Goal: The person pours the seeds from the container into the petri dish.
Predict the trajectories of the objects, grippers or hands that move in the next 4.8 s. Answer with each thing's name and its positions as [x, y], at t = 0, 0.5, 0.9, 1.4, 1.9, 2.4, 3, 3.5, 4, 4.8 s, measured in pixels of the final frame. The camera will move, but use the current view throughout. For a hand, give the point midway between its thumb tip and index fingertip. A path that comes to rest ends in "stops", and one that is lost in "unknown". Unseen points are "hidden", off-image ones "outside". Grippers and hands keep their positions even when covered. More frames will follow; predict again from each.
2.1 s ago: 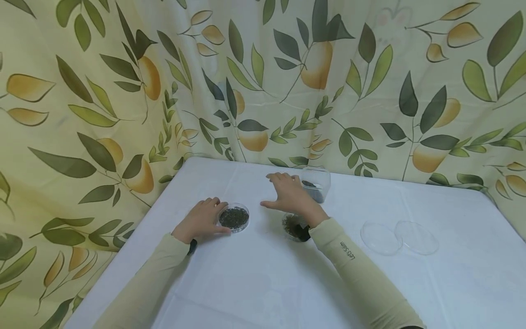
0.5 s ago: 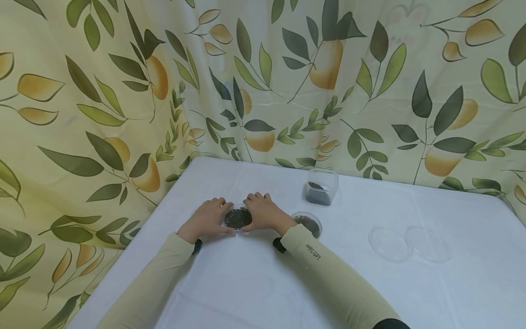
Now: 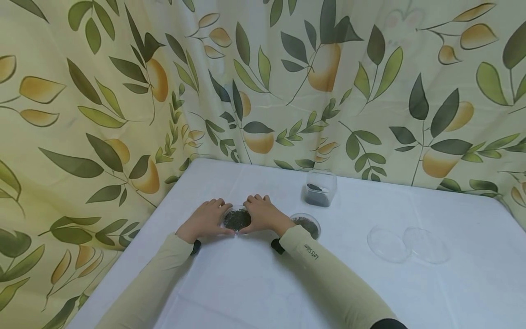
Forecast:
clear petri dish lid: hidden hidden [219, 217] [208, 216] [206, 217] [207, 217] [207, 215] [213, 210] [223, 210] [234, 216]
left hand: [243, 220] [242, 219] [236, 218] [219, 214] [211, 218] [212, 217] [216, 211] [226, 207] [237, 209] [248, 213]

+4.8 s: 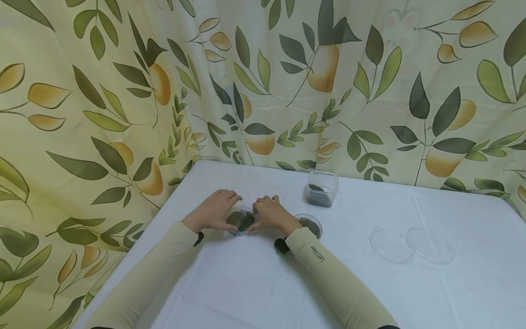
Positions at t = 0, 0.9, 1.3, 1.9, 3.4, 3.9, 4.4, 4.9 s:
left hand: [249, 214] [255, 217] [255, 218] [255, 220] [272, 202] [290, 200] [304, 190] [315, 183]
right hand: [260, 224] [262, 221] [262, 222] [262, 222] [281, 207] [312, 210] [347, 215] [376, 223]

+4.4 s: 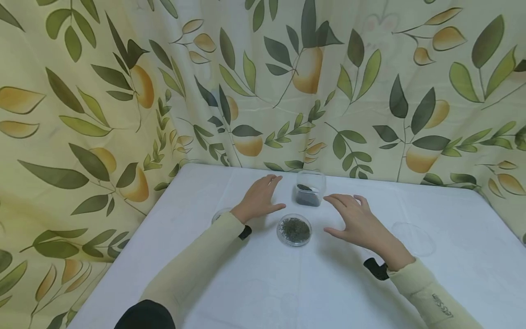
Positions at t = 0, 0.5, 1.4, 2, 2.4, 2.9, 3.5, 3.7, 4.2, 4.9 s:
left hand: [292, 190] [303, 183] [309, 185] [311, 186] [312, 188] [314, 189] [314, 188] [314, 188] [314, 190] [316, 186]
right hand: [334, 213] [362, 219] [390, 236] [397, 245] stops

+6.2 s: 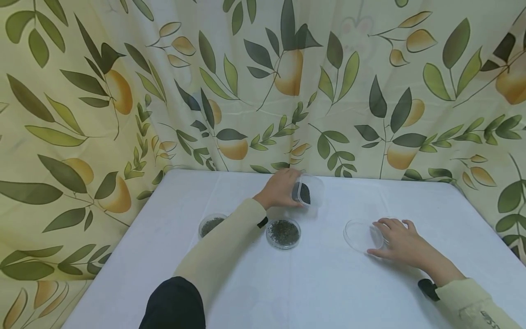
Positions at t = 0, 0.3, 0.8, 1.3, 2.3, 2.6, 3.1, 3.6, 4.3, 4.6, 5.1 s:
clear plastic seed container: [307, 192] [310, 193] [316, 196] [327, 199] [343, 203] [346, 203] [351, 203] [355, 204] [359, 206] stops
left hand: [312, 188] [315, 189] [321, 192] [330, 196] [346, 200] [349, 201] [354, 201] [358, 201] stops

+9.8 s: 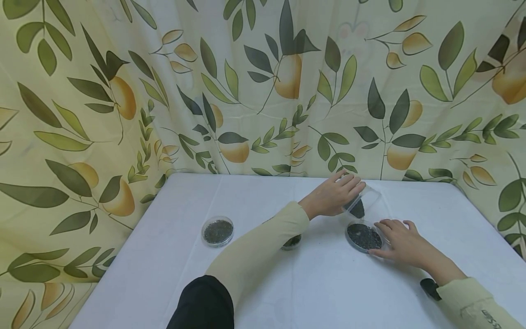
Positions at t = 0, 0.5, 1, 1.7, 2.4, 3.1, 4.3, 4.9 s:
clear plastic seed container: [362, 202] [358, 203] [350, 199] [334, 192] [319, 193] [311, 195] stops
left hand: [365, 196] [362, 198] [353, 195] [336, 190] [323, 190] [316, 190] [311, 189] [325, 192]

